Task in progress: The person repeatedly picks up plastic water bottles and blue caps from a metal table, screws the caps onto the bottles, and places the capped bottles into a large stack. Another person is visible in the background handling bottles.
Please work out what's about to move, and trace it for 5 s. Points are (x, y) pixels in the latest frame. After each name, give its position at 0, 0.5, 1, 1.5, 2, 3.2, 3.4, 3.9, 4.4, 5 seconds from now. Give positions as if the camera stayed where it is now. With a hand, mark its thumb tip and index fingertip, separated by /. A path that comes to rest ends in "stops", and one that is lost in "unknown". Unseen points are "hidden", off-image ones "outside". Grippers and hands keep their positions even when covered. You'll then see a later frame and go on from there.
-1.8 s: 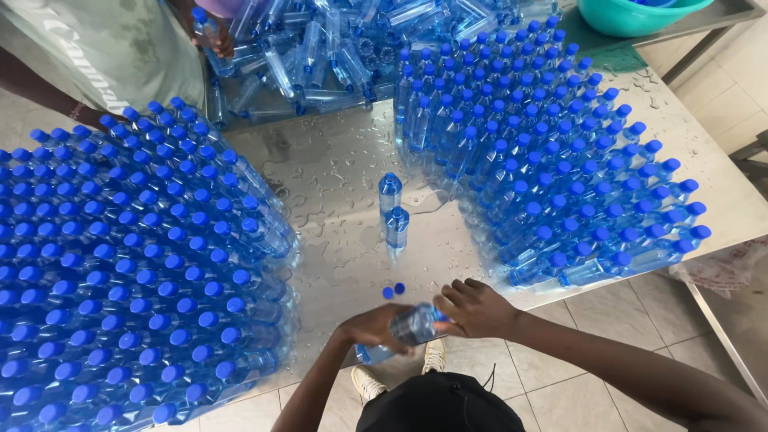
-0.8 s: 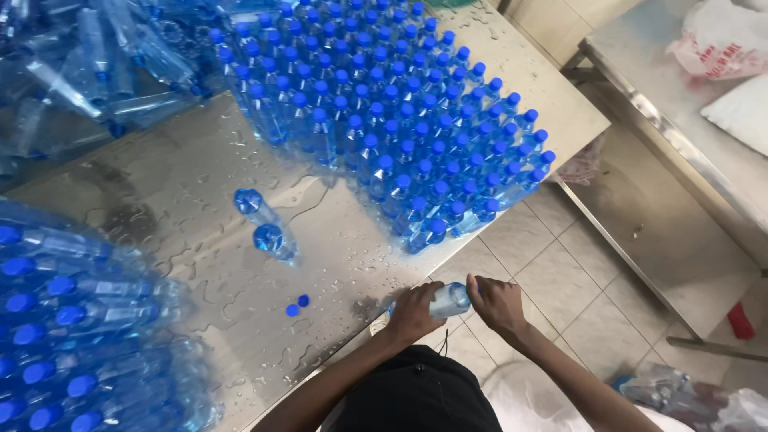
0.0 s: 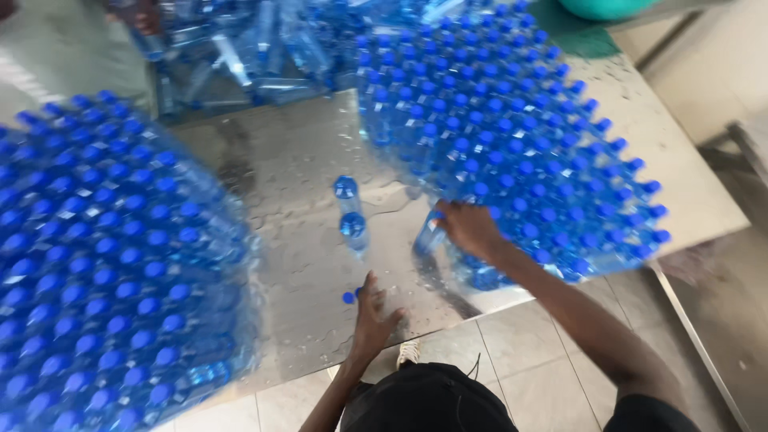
clear blue-capped water bottle: (431, 232) (430, 186) stops
clear blue-capped water bottle: hidden (224, 244) (223, 242) (277, 290) (308, 287) (353, 315) (339, 350) (375, 302) (418, 255) hidden
left hand: (405, 310)/(371, 274) (305, 371)/(279, 357) (265, 381)/(250, 365) (284, 317)/(245, 296) (331, 292)/(310, 272) (352, 344)/(352, 306) (353, 380)/(367, 321) (377, 307)/(382, 286) (426, 291)/(396, 238) (334, 377)/(316, 357)
right hand: (441, 222)/(442, 212) (427, 163)/(432, 143) (207, 261)/(227, 225) (277, 300)/(276, 266) (305, 286)/(304, 273) (362, 295)/(387, 296) (369, 351)/(374, 317) (414, 279)/(432, 301) (429, 238)/(429, 224) (340, 236)/(335, 233)

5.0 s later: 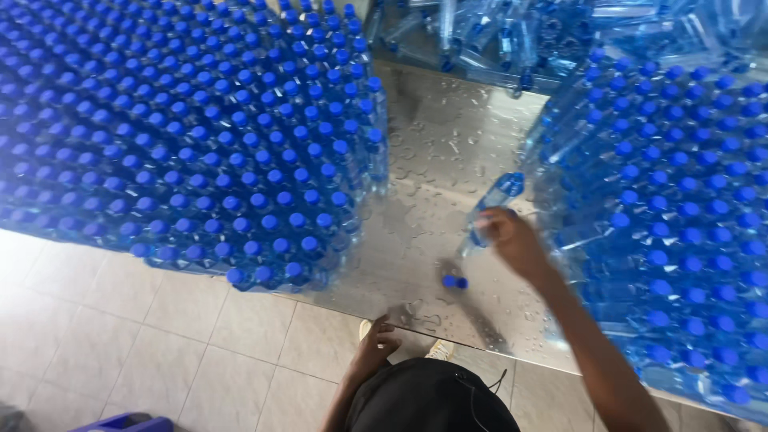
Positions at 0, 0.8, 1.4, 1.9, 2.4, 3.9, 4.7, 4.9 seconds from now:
clear blue-capped water bottle: (344, 215) (393, 271) (424, 286) (431, 292) (428, 287) (595, 241) hidden hidden
left hand: (400, 340)/(389, 314) (413, 297)/(383, 245) (429, 302)/(435, 260) (428, 311)/(437, 271) (429, 290)/(445, 269) (474, 327)/(469, 284) (382, 328)/(377, 301) (372, 327)/(370, 300)
right hand: (484, 223)/(478, 218) (396, 287)/(400, 252) (460, 286)/(448, 265) (453, 288)/(471, 291) (482, 273)/(490, 299) (589, 243)/(596, 231) (426, 265)/(425, 246) (377, 180)/(399, 142)

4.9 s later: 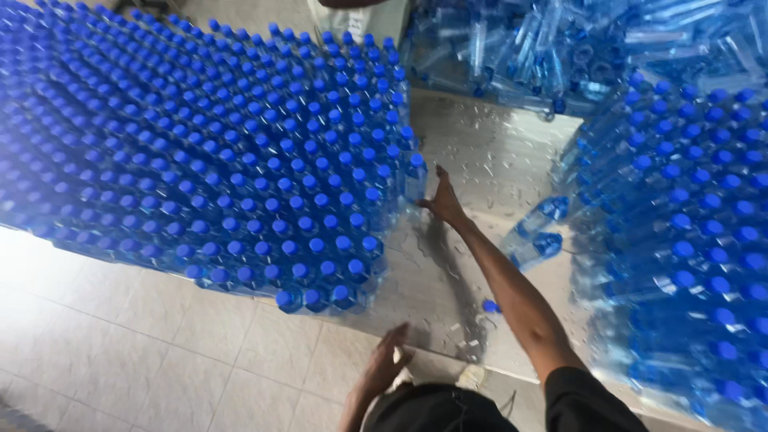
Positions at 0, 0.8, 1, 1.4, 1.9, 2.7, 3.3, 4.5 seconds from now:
clear blue-capped water bottle: (413, 182) (459, 290) (458, 308) (463, 307) (461, 305) (436, 303) (429, 300) (499, 345)
left hand: (412, 352)/(408, 324) (460, 310)/(440, 274) (483, 327)/(466, 281) (451, 303)/(430, 287) (471, 306)/(446, 283) (470, 297)/(445, 280) (456, 303)/(440, 280) (523, 375)/(530, 337)
right hand: (414, 204)/(434, 167) (444, 301)/(463, 269) (456, 316)/(461, 284) (457, 291)/(457, 286) (454, 302)/(463, 280) (492, 316)/(493, 290) (498, 319)/(495, 297) (540, 337)/(553, 343)

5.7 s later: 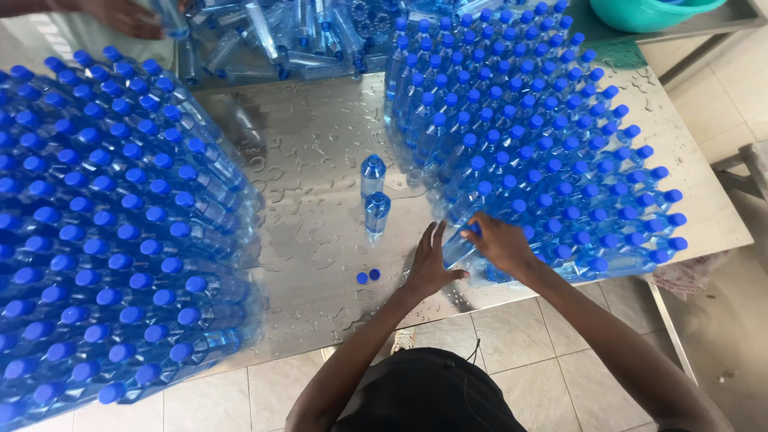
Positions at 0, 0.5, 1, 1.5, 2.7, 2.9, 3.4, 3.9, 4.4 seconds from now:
clear blue-capped water bottle: (222, 292) (222, 292) (227, 290) (299, 294) (337, 312) (350, 290) (368, 295) (420, 286) (483, 251)
left hand: (469, 277)/(445, 223) (321, 358)/(316, 340) (292, 365)/(284, 349) (329, 307)/(280, 275) (351, 333)/(351, 292) (362, 312)/(350, 280) (367, 321)/(367, 289) (432, 298)/(429, 270) (393, 313)/(374, 276)
right hand: (466, 234)/(474, 225) (431, 236)/(431, 221) (234, 307)/(225, 273) (313, 300)/(300, 271) (360, 314)/(360, 282) (356, 263)/(384, 264) (387, 273)/(408, 284) (450, 287)/(450, 263) (500, 248)/(500, 235)

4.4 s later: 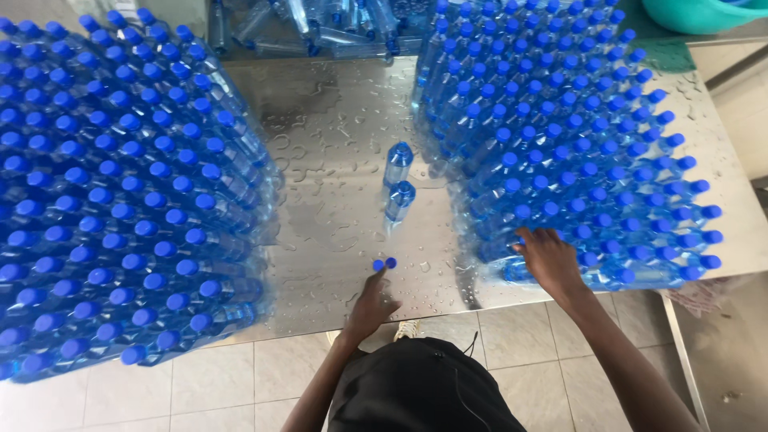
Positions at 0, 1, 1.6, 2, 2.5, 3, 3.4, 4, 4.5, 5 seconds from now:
clear blue-capped water bottle: (234, 292) (266, 285) (332, 269) (318, 266) (336, 277) (350, 287) (373, 295) (392, 316) (437, 287) (478, 298)
left hand: (404, 301)/(388, 263) (301, 343)/(294, 322) (318, 310)/(314, 296) (348, 282)/(315, 242) (361, 295)/(347, 262) (364, 308)/(353, 273) (387, 324)/(384, 279) (415, 342)/(424, 311) (449, 296)/(453, 273) (493, 313)/(490, 284)
right hand: (518, 247)/(519, 234) (257, 304)/(260, 271) (321, 268)/(330, 264) (312, 288)/(327, 250) (358, 279)/(346, 264) (372, 288)/(371, 257) (399, 300)/(407, 277) (432, 319)/(441, 288) (480, 277)/(492, 302) (511, 291)/(524, 310)

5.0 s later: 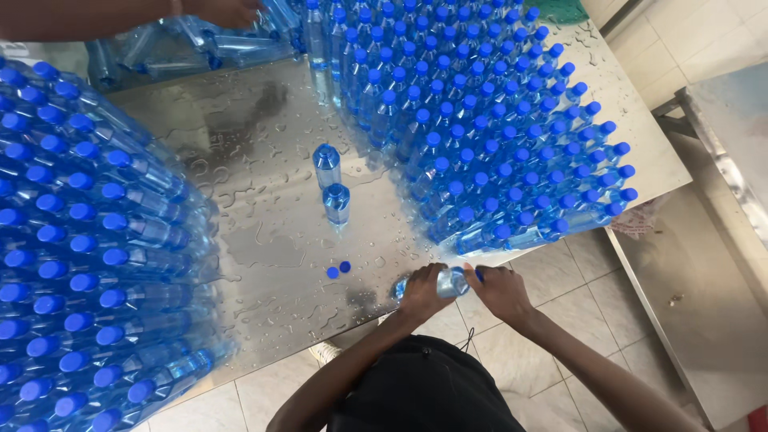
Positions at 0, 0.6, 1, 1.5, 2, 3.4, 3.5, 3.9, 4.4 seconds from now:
clear blue-capped water bottle: (437, 284) (455, 250) hidden hidden hidden hidden hidden hidden hidden
clear blue-capped water bottle: (178, 374) (178, 374) (178, 374) (197, 360) (249, 332) (331, 321) (337, 311) (363, 319) (376, 251)
left hand: (454, 294)/(445, 267) (416, 297)/(401, 265) (296, 357)/(292, 349) (228, 401)/(213, 395) (290, 321)/(251, 302) (352, 339)/(347, 301) (360, 318)/(343, 290) (381, 329)/(375, 295) (391, 253)/(378, 235)
right hand: (464, 270)/(481, 284) (461, 245)/(473, 235) (341, 298)/(339, 279) (204, 381)/(196, 342) (267, 338)/(243, 328) (358, 293)/(376, 292) (362, 266)/(394, 285) (385, 299)/(398, 278) (394, 238)/(397, 227)

